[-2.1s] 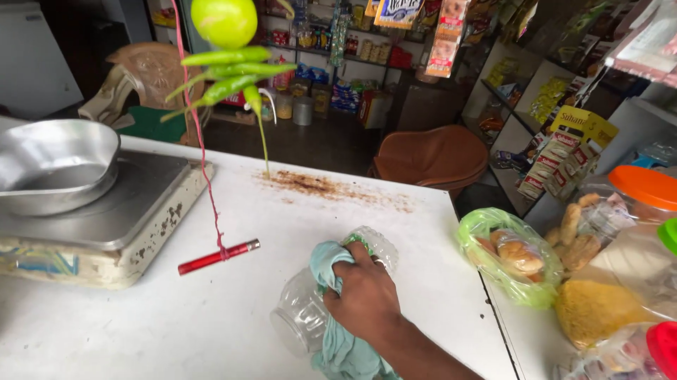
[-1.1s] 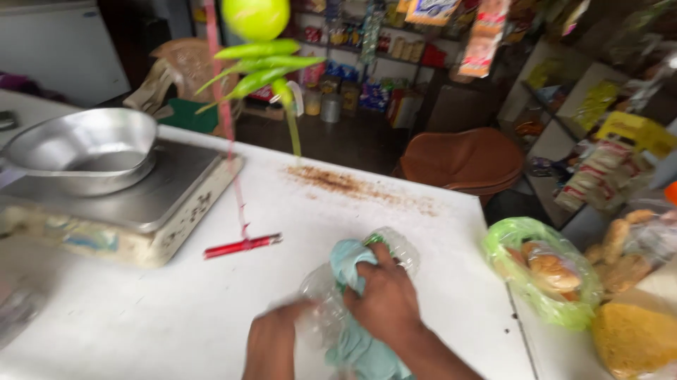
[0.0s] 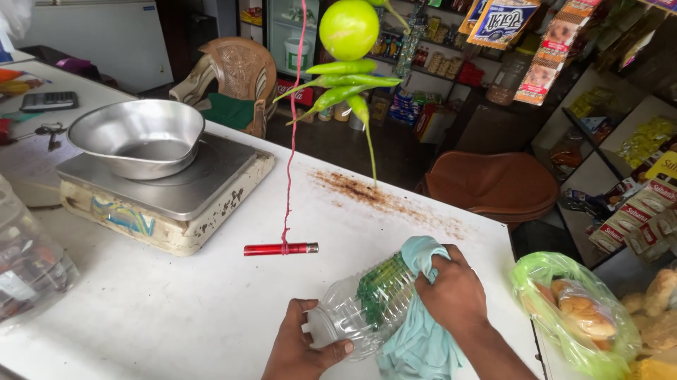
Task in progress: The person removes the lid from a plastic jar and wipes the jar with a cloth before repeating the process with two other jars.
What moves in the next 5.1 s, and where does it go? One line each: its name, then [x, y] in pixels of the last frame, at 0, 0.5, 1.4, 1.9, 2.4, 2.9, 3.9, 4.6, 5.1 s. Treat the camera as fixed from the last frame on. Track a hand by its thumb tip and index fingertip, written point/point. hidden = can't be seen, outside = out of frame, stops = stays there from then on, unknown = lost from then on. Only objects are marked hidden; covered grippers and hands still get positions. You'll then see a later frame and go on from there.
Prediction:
clear plastic jar with green label: [376, 299] [378, 310] [377, 308] [385, 309] [376, 310] [367, 306] [375, 324] [381, 323] [380, 317]
light blue cloth: [423, 317] [419, 325] [424, 317] [364, 305] [431, 296] [426, 303] [394, 322] [444, 322] [442, 313]
left hand: [352, 337]/[317, 303] [354, 354]/[326, 302] [333, 374]/[341, 314] [335, 371]/[344, 325] [339, 357]/[346, 325] [341, 345]/[310, 291] [337, 375]/[349, 320] [355, 365]/[332, 296] [346, 372]/[323, 301]
right hand: [420, 279]/[426, 272] [416, 310]/[422, 299] [421, 289]/[434, 286] [369, 325]/[368, 307] [426, 272]/[435, 262] [426, 277]/[437, 267] [390, 311]/[399, 294] [447, 282]/[458, 274] [442, 293]/[461, 286]

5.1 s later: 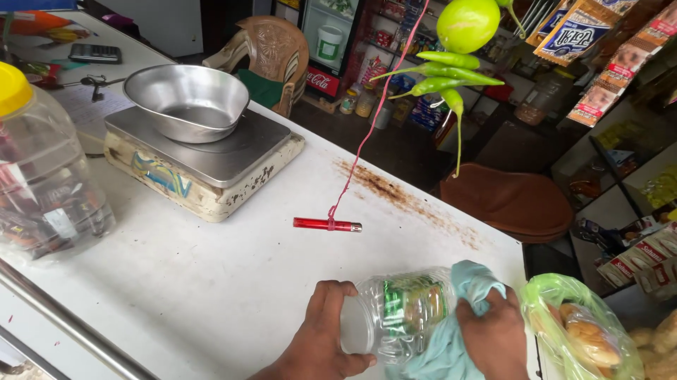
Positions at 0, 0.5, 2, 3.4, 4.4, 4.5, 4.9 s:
clear plastic jar with green label: [406, 315] [407, 321] [412, 322] [400, 316] [396, 307] [395, 309] [389, 309]
light blue cloth: [460, 322] [446, 318] [392, 312] [451, 317] [455, 313] [453, 313] [427, 313]
left hand: [368, 362]/[351, 292] [351, 358]/[374, 311] [365, 367]/[371, 302] [358, 364]/[365, 296] [364, 353]/[356, 282] [368, 334]/[349, 278] [364, 341]/[344, 290]
right hand: [463, 302]/[482, 299] [442, 314]/[451, 305] [396, 326]/[398, 302] [452, 284]/[461, 289] [458, 285]/[469, 288] [456, 282]/[468, 282] [428, 282]/[442, 275]

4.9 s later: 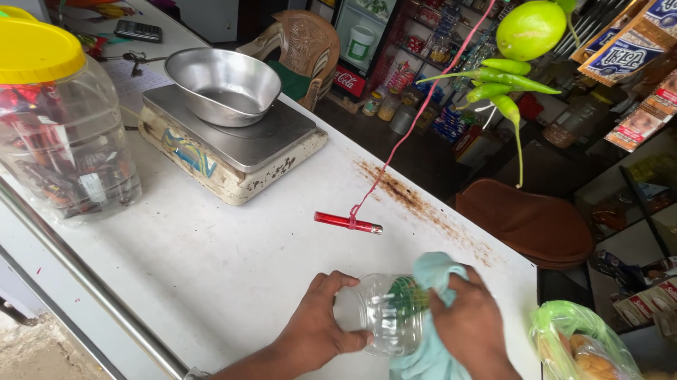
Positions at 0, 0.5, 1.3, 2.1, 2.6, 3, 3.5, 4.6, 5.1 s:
clear plastic jar with green label: [398, 312] [412, 326] [398, 327] [411, 331] [411, 333] [474, 332] [456, 330] [446, 338] [445, 333]
light blue cloth: [434, 322] [456, 322] [416, 316] [463, 321] [464, 308] [507, 324] [493, 338] [485, 350] [482, 358]
left hand: [369, 341]/[354, 288] [363, 370]/[381, 317] [360, 370]/[383, 328] [369, 378]/[393, 334] [389, 369]/[406, 297] [470, 354]/[478, 276] [486, 341]/[470, 253] [490, 347]/[460, 267] [490, 341]/[460, 264]
right hand: [438, 291]/[453, 286] [460, 316]/[466, 313] [408, 292]/[413, 284] [461, 299]/[469, 294] [455, 320]/[451, 304] [508, 338]/[514, 310] [478, 275]/[492, 277] [483, 324]/[512, 331] [483, 315]/[495, 310]

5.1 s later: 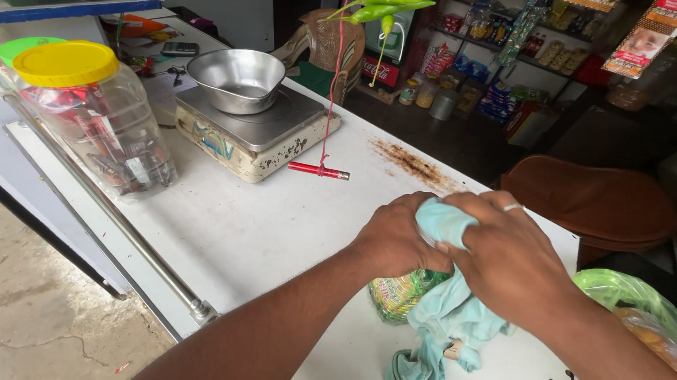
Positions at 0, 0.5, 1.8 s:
clear plastic jar with green label: [415, 269] [424, 266] [429, 241]
light blue cloth: [450, 290] [473, 284] [433, 343]
left hand: [451, 270]/[436, 209] [460, 273]/[443, 209] [376, 184]/[380, 155]
right hand: [449, 250]/[466, 247] [462, 207]/[477, 218] [515, 305]/[472, 279]

